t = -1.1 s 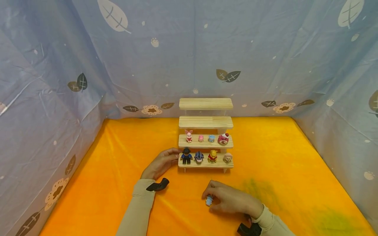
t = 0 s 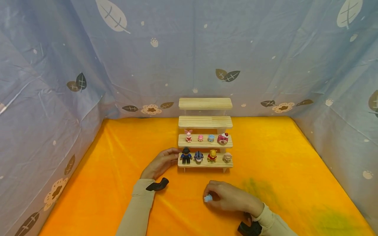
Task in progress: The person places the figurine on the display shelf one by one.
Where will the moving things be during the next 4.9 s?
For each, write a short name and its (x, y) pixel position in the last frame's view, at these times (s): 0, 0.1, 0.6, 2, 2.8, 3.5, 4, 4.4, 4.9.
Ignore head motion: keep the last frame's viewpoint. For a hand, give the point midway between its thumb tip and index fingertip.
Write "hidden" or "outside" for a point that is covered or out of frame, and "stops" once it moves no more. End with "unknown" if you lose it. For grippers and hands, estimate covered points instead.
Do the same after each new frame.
small light blue figurine: (208, 198) (207, 196) (210, 186) (212, 179) (213, 171) (224, 153) (229, 147) (231, 137) (230, 126)
right hand: (206, 203) (206, 201) (209, 190) (212, 178) (215, 172) (222, 153) (231, 147) (234, 138) (231, 126)

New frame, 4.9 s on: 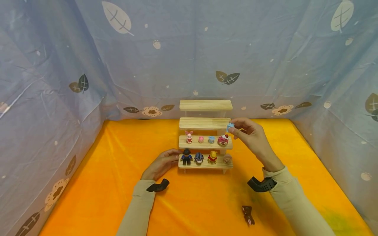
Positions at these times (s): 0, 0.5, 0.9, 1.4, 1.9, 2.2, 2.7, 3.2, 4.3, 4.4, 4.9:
small light blue figurine: (230, 127) (228, 119) (228, 113) (229, 108) (227, 109) (225, 111) (223, 118) stops
right hand: (231, 127) (229, 119) (229, 113) (230, 108) (227, 109) (225, 112) (224, 118) stops

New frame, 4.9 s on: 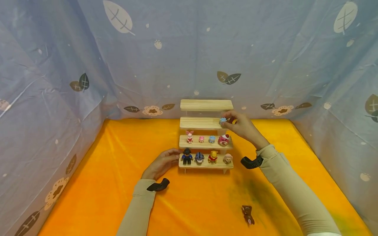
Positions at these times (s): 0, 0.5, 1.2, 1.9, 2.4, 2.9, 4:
right hand: (223, 121) (223, 120) (223, 121) (227, 118) (236, 128) (244, 149) (247, 196)

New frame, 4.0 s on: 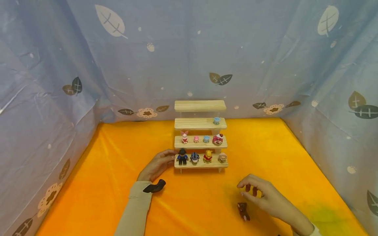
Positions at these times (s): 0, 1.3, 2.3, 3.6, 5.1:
brown rabbit figurine: (243, 211) (242, 209) (240, 196) (234, 190) (232, 163)
right hand: (241, 192) (242, 213) (238, 197) (234, 190) (232, 161)

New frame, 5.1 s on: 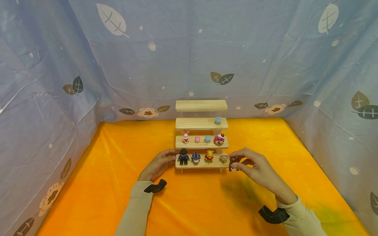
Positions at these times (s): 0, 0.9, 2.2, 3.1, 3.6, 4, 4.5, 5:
brown rabbit figurine: (234, 163) (225, 147) (216, 121) (207, 113) (203, 112) (199, 112) (197, 116) (197, 119)
right hand: (233, 161) (226, 147) (216, 120) (206, 112) (203, 111) (198, 112) (196, 115) (196, 117)

